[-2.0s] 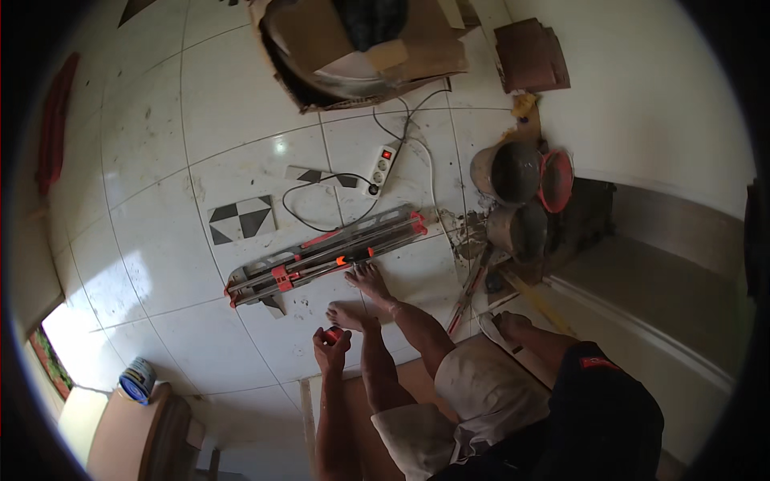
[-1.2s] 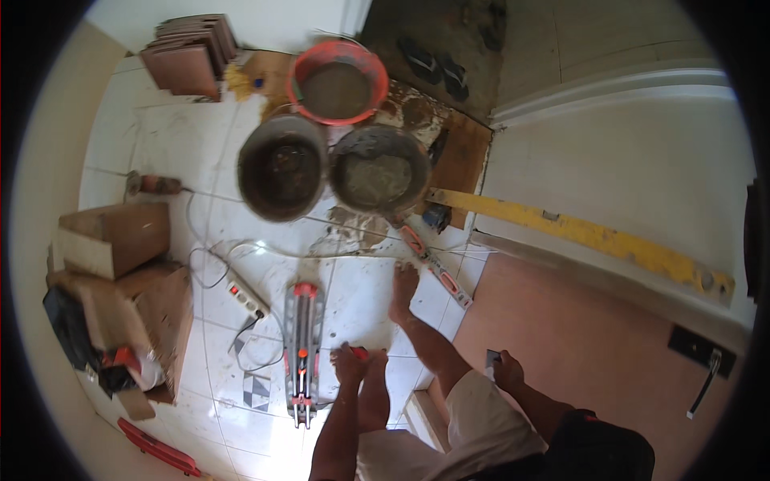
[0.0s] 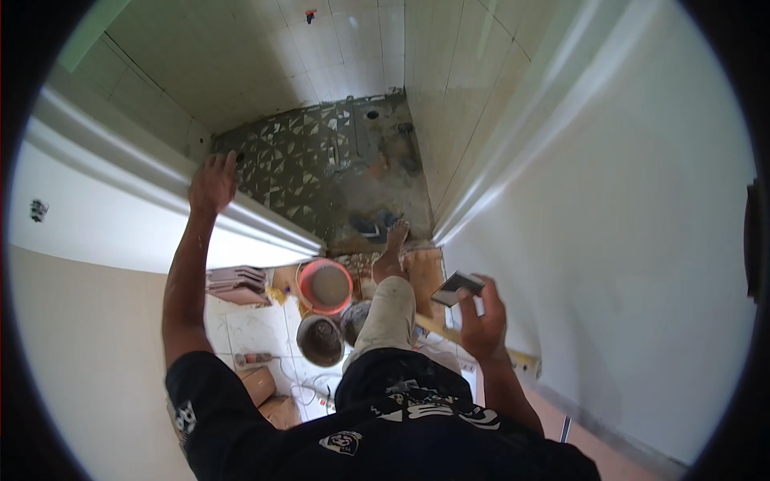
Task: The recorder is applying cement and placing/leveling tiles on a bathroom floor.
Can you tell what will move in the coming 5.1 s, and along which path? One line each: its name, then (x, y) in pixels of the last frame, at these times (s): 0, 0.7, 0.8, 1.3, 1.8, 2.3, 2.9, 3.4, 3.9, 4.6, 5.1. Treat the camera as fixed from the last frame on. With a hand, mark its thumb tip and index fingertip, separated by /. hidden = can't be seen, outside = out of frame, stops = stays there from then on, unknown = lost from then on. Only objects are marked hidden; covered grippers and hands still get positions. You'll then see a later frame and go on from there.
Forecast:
grey and white cut tile strip: (456, 289) (462, 133) (460, 135) (452, 152) (451, 144) (444, 139) (432, 156) (420, 105) (364, 134) (359, 186) (362, 186)
left hand: (237, 176)/(235, 154) (249, 242)/(241, 220) (249, 246)/(240, 224) (286, 231)/(274, 225) (446, 131)/(447, 137) (429, 125)/(425, 131) (471, 65)/(468, 45) (424, 85)/(433, 72) (367, 135)/(362, 135) (362, 189)/(356, 188) (367, 188)/(360, 187)
right hand: (464, 292)/(464, 283) (466, 128)/(470, 133) (461, 133)/(464, 137) (453, 151)/(456, 153) (454, 143)/(455, 137) (457, 157)/(456, 159) (458, 155)/(450, 160) (426, 110)/(429, 117) (394, 127)/(390, 135) (400, 167)/(402, 162) (393, 184)/(392, 180)

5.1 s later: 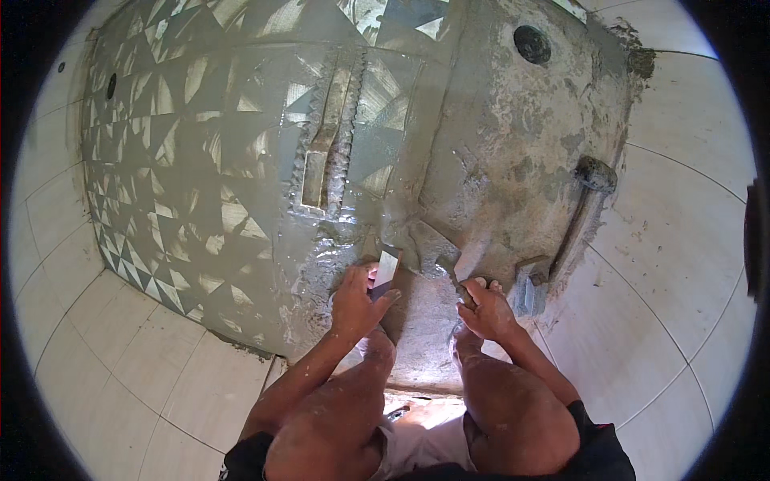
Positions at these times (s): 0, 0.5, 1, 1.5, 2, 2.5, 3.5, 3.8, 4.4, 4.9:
grey and white cut tile strip: (384, 273) (382, 277) (376, 293) (365, 298) (367, 294) (364, 294) (364, 285) (361, 265) (371, 282) (353, 271)
wooden-handled cement trowel: (444, 261) (502, 272) (606, 164) (607, 71) (622, 82) (604, 92) (585, 194) (503, 295) (449, 284) (561, 243)
left hand: (394, 296)/(375, 272) (385, 302)/(378, 272) (380, 318)/(374, 291) (371, 316)/(360, 292) (368, 309)/(359, 288) (366, 314)/(357, 289) (374, 307)/(359, 278) (366, 286)/(349, 257) (375, 308)/(365, 274) (358, 296)/(347, 264)
right hand: (462, 308)/(467, 287) (496, 321)/(500, 301) (598, 181)/(592, 167) (591, 85)/(597, 87) (605, 113)/(612, 105) (604, 94)/(597, 97) (596, 227)/(582, 206) (521, 321)/(512, 300) (472, 312)/(461, 291) (556, 276)/(551, 243)

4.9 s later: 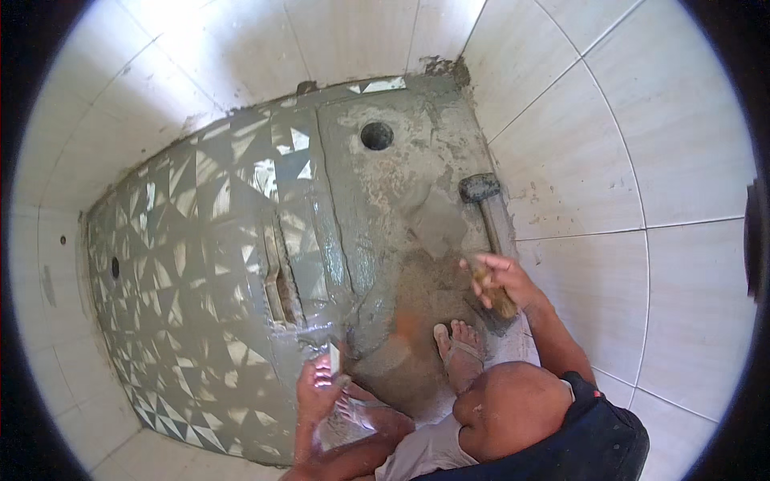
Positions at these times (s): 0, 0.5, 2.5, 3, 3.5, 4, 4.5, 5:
grey and white cut tile strip: (334, 362) (350, 371) (360, 372) (362, 371) (362, 371) (361, 373) (363, 362) (351, 277)
wooden-handled cement trowel: (460, 255) (436, 117) (442, 113) (434, 114) (447, 113) (440, 125) (440, 189) (431, 251)
left hand: (345, 379)/(329, 359) (357, 387)/(344, 369) (372, 389)/(353, 371) (375, 388)/(359, 368) (374, 389)/(359, 370) (373, 390)/(357, 371) (374, 381)/(358, 361) (359, 300)/(333, 268)
right hand: (484, 281)/(465, 261) (434, 116)/(431, 120) (451, 109)/(446, 113) (442, 113)/(436, 116) (455, 110)/(448, 114) (455, 123)/(445, 125) (448, 195)/(440, 195) (421, 273)/(425, 257)

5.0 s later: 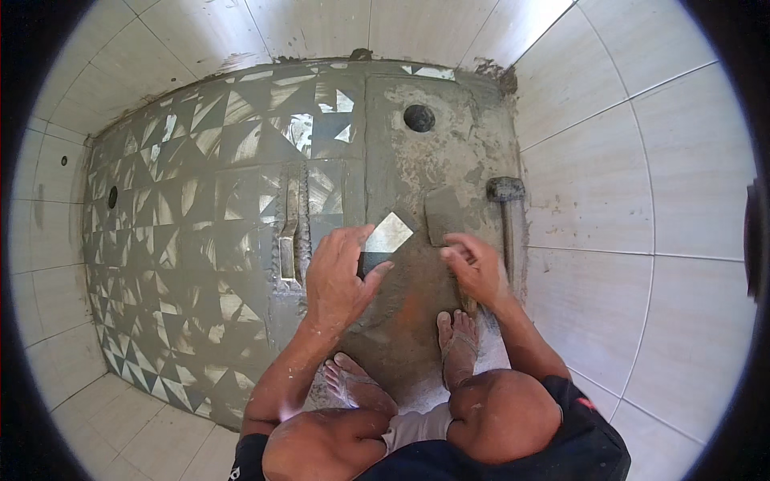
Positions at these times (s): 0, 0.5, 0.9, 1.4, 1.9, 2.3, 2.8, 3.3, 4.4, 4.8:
grey and white cut tile strip: (384, 243) (433, 161) (478, 91) (473, 85) stops
left hand: (386, 268)/(368, 230) (318, 281)/(289, 251) (296, 363)/(281, 345) (309, 355)/(303, 344) (308, 358)/(302, 349) (311, 364)/(304, 356) stops
right hand: (444, 255)/(448, 242) (444, 160)/(437, 165) (480, 93)/(477, 95) (477, 83)/(473, 86) (476, 83)/(473, 88) (479, 79)/(477, 86) (479, 83)/(477, 92) (473, 87)/(482, 95) stops

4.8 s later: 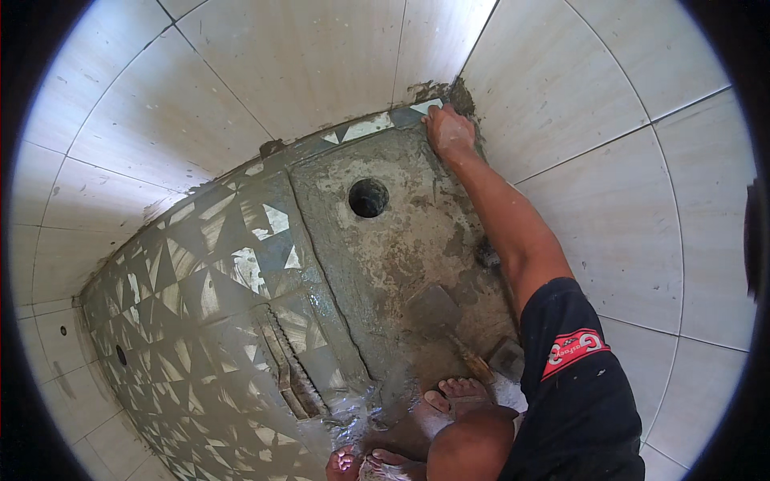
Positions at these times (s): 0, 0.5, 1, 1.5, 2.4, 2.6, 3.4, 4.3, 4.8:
right hand: (425, 118)/(433, 118) (425, 117)/(430, 116) (405, 129)/(405, 112) (406, 126)/(411, 110) (397, 128)/(426, 108) (398, 127)/(422, 105) (406, 122)/(424, 104) (406, 127)/(415, 106) (403, 141)/(417, 121)

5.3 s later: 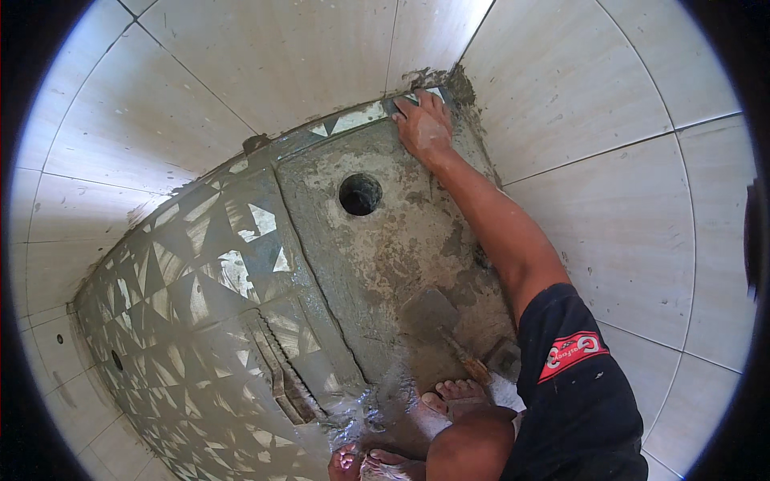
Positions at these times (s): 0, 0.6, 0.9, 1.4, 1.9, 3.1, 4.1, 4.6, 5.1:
right hand: (398, 117)/(400, 101) (405, 115)/(404, 101) (403, 116)/(402, 101) (406, 116)/(406, 99) (408, 115)/(406, 101) (391, 130)/(394, 110) (427, 103)/(443, 93) (427, 104)/(443, 96) (424, 111)/(438, 104)

